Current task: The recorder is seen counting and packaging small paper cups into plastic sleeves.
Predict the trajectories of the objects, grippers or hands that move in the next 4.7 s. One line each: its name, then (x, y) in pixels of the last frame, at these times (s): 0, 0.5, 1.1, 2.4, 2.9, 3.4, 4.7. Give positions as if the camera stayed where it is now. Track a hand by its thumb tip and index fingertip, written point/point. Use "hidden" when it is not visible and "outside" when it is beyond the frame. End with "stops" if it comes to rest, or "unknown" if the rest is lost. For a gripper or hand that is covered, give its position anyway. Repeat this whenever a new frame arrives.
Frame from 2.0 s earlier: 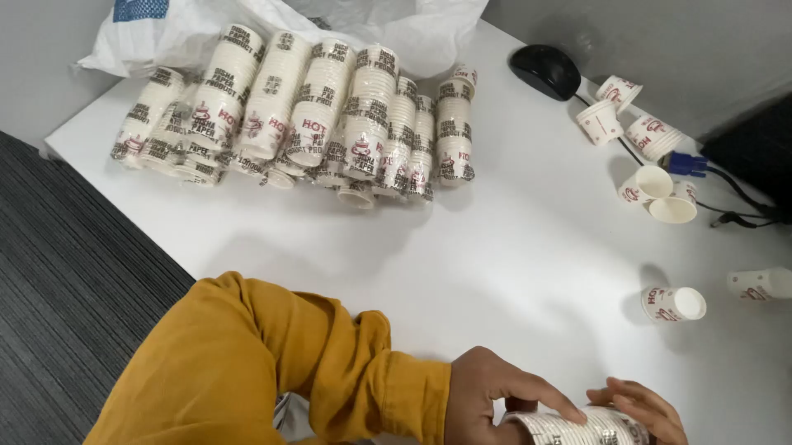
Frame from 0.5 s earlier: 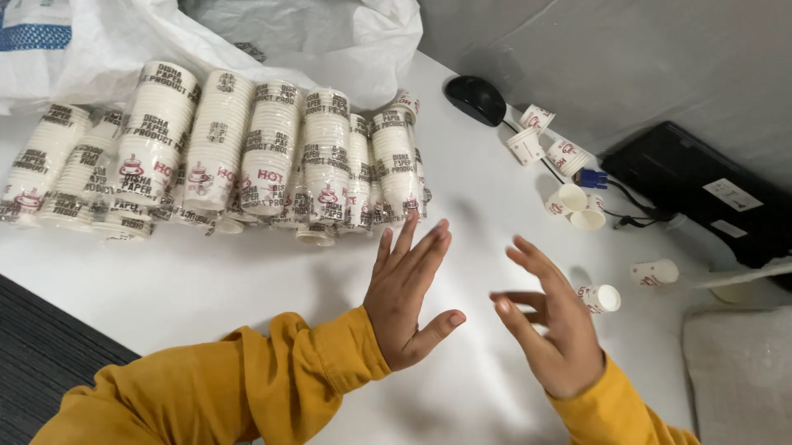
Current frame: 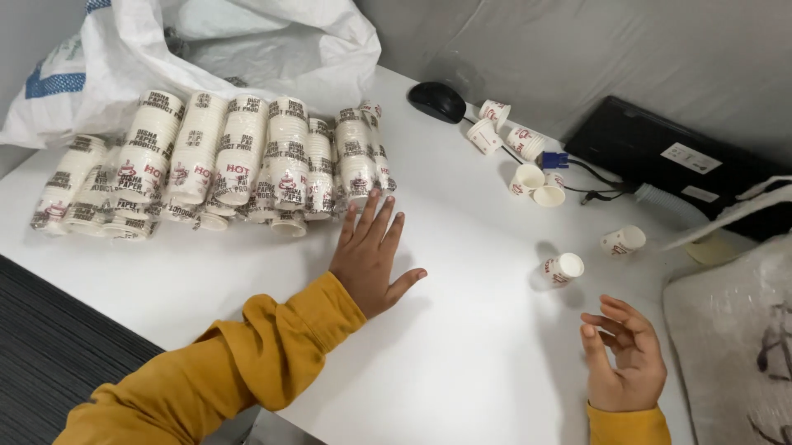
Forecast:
small printed paper cup: (562, 268) (562, 268) (566, 275) (499, 330) (480, 342) (480, 342) hidden
small printed paper cup: (370, 111) (370, 111) (370, 111) (370, 111) (370, 111) (487, 178) (482, 346)
left hand: (422, 270)/(400, 217) (413, 99)/(398, 76) (425, 118)/(423, 108) (483, 337)/(504, 306) (476, 274)/(477, 245) (494, 197)/(480, 159) (467, 355)/(477, 334)
right hand: (586, 327)/(606, 309) (546, 326)/(576, 286) (528, 321)/(554, 276) (497, 352)/(529, 332) (499, 366)/(518, 310) (524, 337)/(539, 299) (481, 366)/(490, 328)

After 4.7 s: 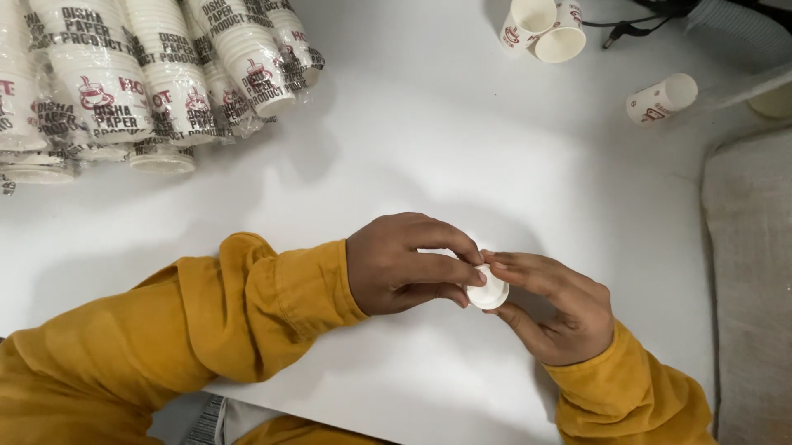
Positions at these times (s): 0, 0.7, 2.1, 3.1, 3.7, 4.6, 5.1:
small printed paper cup: (485, 286) (464, 280) (464, 280) hidden hidden hidden hidden
small printed paper cup: (661, 99) (661, 99) (515, 270) (495, 299) (486, 295) (462, 306) (462, 306)
small printed paper cup: (562, 37) (562, 37) (562, 37) (562, 37) (562, 37) outside (552, 139)
left hand: (463, 311)/(478, 284) (445, 251)/(472, 216) (472, 309)/(491, 274) (469, 323)/(485, 315) (466, 317)/(475, 309) (469, 141)/(468, 115) (500, 204)/(511, 107)
right hand: (483, 308)/(496, 265) (562, 252)/(596, 204) (518, 298)/(550, 226) (513, 311)/(505, 295) (508, 304)/(491, 289) (576, 70)/(592, 15) (548, 205)/(561, 143)

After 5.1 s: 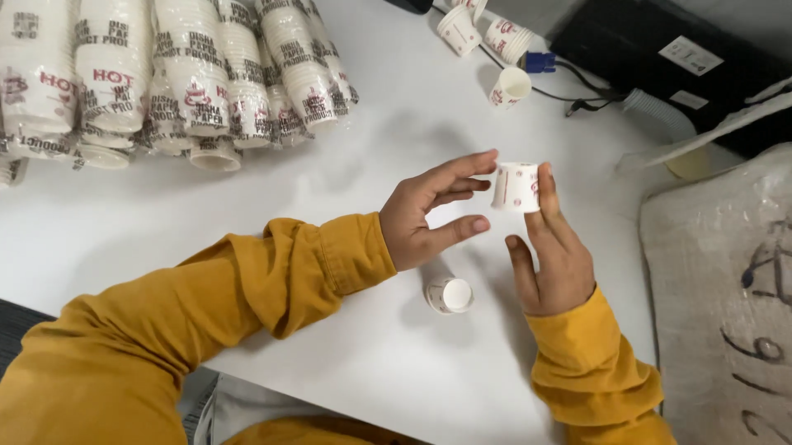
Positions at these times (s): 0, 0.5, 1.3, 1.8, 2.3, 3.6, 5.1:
small printed paper cup: (516, 187) (490, 290) (470, 312) (464, 309) (463, 302) (482, 294) hidden
small printed paper cup: (510, 88) (510, 88) (510, 88) (510, 88) (510, 88) (527, 213) (470, 311)
left hand: (482, 225)/(491, 158) (468, 304)/(494, 275) (448, 320)/(473, 313) (445, 313)/(462, 314) (432, 291)/(461, 301) (494, 254)/(506, 220) (449, 332)/(472, 315)
right hand: (514, 234)/(524, 187) (504, 307)/(521, 280) (478, 331)/(491, 311) (467, 327)/(476, 307) (481, 331)/(494, 299) (525, 227)/(538, 200) (469, 333)/(478, 318)

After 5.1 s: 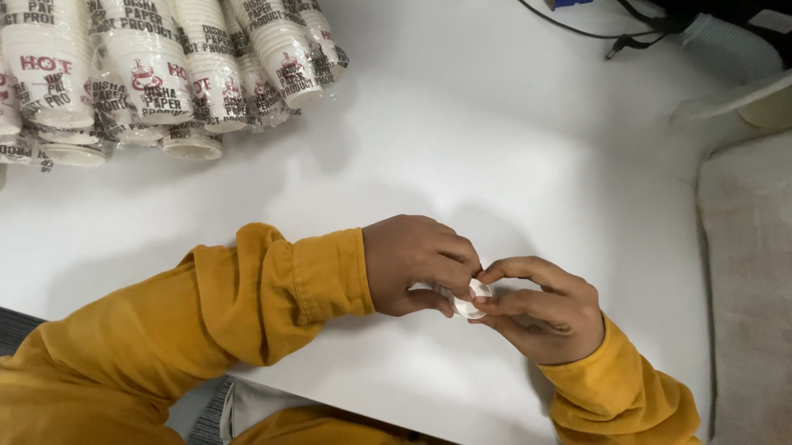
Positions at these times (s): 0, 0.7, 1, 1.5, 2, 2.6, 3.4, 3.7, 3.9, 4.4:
short stack of paper cups: outside outside outside (587, 131) (566, 146) (561, 151) (542, 157) stops
small printed paper cup: hidden hidden hidden hidden hidden (584, 105) (490, 280) (476, 292) (476, 309) (473, 310)
left hand: (449, 318)/(475, 302) (553, 71)/(568, 13) (547, 3)/outside (569, 135)/(617, 103) (566, 133)/(587, 98) (586, 123)/(607, 79) (466, 277)/(496, 254) (433, 285)/(484, 283) (434, 295)/(490, 295) (433, 299)/(458, 308)
right hand: (472, 318)/(482, 304) (547, 176)/(555, 157) (545, 176)/(554, 157) (577, 169)/(659, 117) (542, 168)/(592, 123) (546, 166)/(618, 114) (494, 304)/(518, 271) (483, 313)/(507, 285) (479, 327)/(499, 296) (476, 327)/(494, 306)

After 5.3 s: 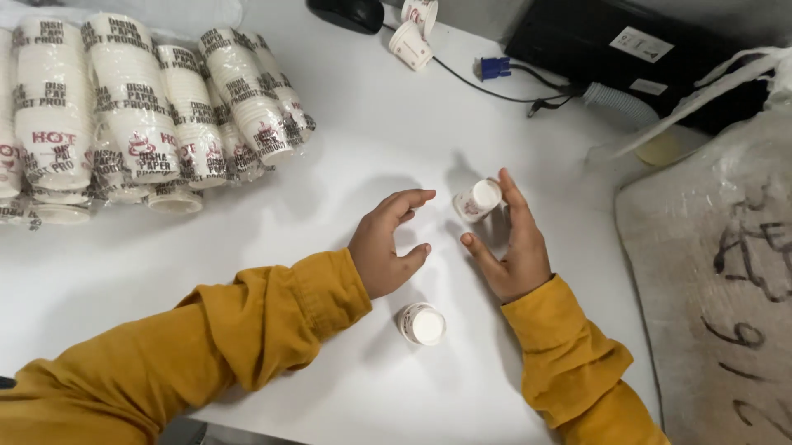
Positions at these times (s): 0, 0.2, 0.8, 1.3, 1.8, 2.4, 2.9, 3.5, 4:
short stack of paper cups: (476, 200) (462, 210) (449, 222) (453, 219) (453, 219) (453, 219) (453, 219) (413, 256) (382, 212)
small printed paper cup: hidden hidden (482, 215) (499, 271) (439, 347) (430, 356) (419, 339) stops
small printed paper cup: hidden hidden hidden hidden hidden hidden hidden (435, 247) (493, 259)
left hand: (426, 246)/(434, 194) (456, 240)/(461, 183) (463, 243)/(459, 198) (446, 252)/(452, 215) (423, 364)/(431, 346) (410, 364)/(420, 356) (407, 275)/(414, 231) (426, 279)/(417, 231) (406, 245)/(393, 191)
right hand: (465, 235)/(503, 179) (465, 229)/(483, 201) (480, 231)/(496, 195) (509, 285)/(525, 243) (444, 365)/(450, 329) (434, 374)/(449, 346) (450, 274)/(455, 235) (452, 293)/(429, 255) (493, 285)/(503, 275)

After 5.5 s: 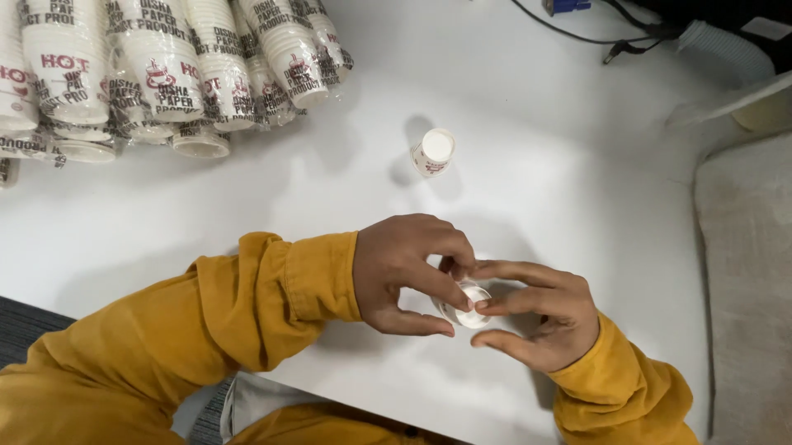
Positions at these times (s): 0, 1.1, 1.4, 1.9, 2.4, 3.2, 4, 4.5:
short stack of paper cups: (433, 151) (499, 244) (511, 304) (483, 306) (479, 293) stops
small printed paper cup: outside outside outside outside outside outside (620, 196) (594, 272)
left hand: (448, 318)/(465, 301) (477, 254)/(499, 225) (487, 313)/(507, 288) (460, 317)/(474, 308) (454, 281)/(470, 262) outside (508, 176)/(519, 109) (502, 301)/(526, 260)
right hand: (480, 337)/(492, 306) (514, 265)/(528, 251) (508, 314)/(526, 295) (495, 322)/(501, 296) (561, 306)/(551, 248) (548, 209)/(555, 182) (584, 202)/(601, 167) (523, 300)/(568, 265)

